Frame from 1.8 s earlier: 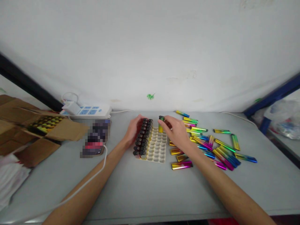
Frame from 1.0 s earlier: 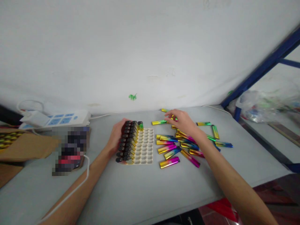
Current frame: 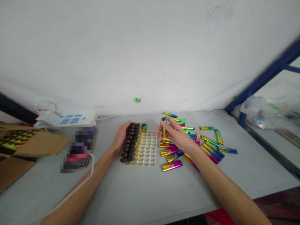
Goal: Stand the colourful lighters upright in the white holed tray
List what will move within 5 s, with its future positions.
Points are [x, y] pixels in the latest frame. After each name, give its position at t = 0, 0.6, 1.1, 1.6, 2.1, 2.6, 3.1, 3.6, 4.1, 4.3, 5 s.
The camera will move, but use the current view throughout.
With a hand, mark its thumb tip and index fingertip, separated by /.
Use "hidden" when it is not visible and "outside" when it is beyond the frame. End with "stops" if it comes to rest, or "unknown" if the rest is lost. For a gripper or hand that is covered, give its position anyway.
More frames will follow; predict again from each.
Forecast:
green-gold lighter: [164, 128] [159, 133] [154, 132] [145, 131] stops
green-gold lighter: [179, 120] [179, 120] [179, 120] [179, 120] [179, 120] [179, 119] [181, 111] [157, 134] [161, 135] [163, 133] [151, 133]
right hand: [161, 122]/[163, 125] [154, 133]/[160, 142] [151, 133]/[153, 135] [147, 129]/[149, 132] [144, 134]/[149, 133] [183, 119]/[182, 119] [180, 114]/[182, 113] [154, 129]/[153, 130] [153, 133]/[161, 145] [157, 132]/[164, 142] [150, 130]/[155, 138]

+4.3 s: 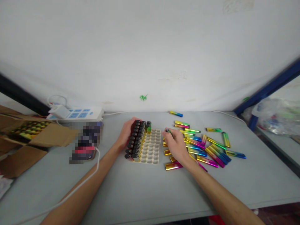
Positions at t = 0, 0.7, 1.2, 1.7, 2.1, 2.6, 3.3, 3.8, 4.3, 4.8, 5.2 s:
green-gold lighter: [168, 132] [156, 131] [149, 134] [149, 131] stops
green-gold lighter: [193, 131] [193, 131] [193, 131] [193, 131] [193, 131] [193, 131] [193, 131] [193, 130] [189, 120] [171, 127] [169, 128]
right hand: [162, 131]/[169, 141] [155, 128]/[159, 136] [146, 131]/[151, 135] [147, 131]/[152, 133] [147, 133]/[152, 134] [169, 134]/[169, 134] [206, 135]/[203, 136] [195, 131]/[191, 128] [191, 122]/[188, 123] [168, 121]/[169, 125] [162, 125]/[167, 136]

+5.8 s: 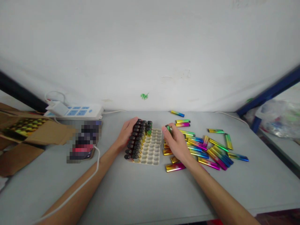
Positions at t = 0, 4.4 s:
green-gold lighter: [183, 121] [150, 137]
right hand: [162, 128]/[165, 135] [148, 140]/[151, 141]

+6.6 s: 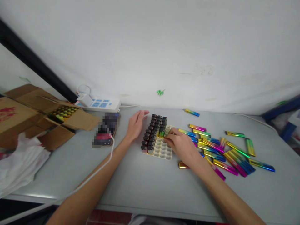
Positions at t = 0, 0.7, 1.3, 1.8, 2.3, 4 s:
green-gold lighter: [202, 133] [202, 133] [202, 133] [199, 131] [212, 119] [176, 134]
left hand: [144, 111]/[150, 113] [153, 112]/[159, 120] [155, 114]/[153, 122] stops
right hand: [165, 139]/[164, 140] [166, 138]/[165, 141] [203, 120]/[200, 119] [205, 134]/[205, 133] [216, 114]/[214, 113] [173, 127]/[172, 134]

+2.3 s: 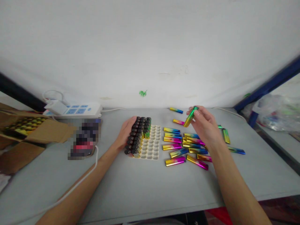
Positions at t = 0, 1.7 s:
green-gold lighter: [191, 116] [160, 135]
right hand: [193, 112]/[192, 110] [156, 128]/[157, 135]

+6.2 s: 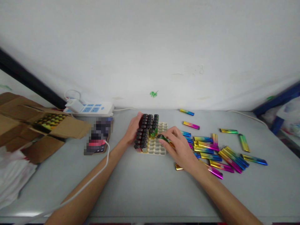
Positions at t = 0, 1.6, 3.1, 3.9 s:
green-gold lighter: [164, 139] [152, 137] stops
green-gold lighter: [229, 131] [229, 130] [172, 137] [164, 137]
right hand: [161, 140]/[159, 138] [234, 130]/[226, 128] [162, 133]/[167, 146] [162, 137]/[162, 140]

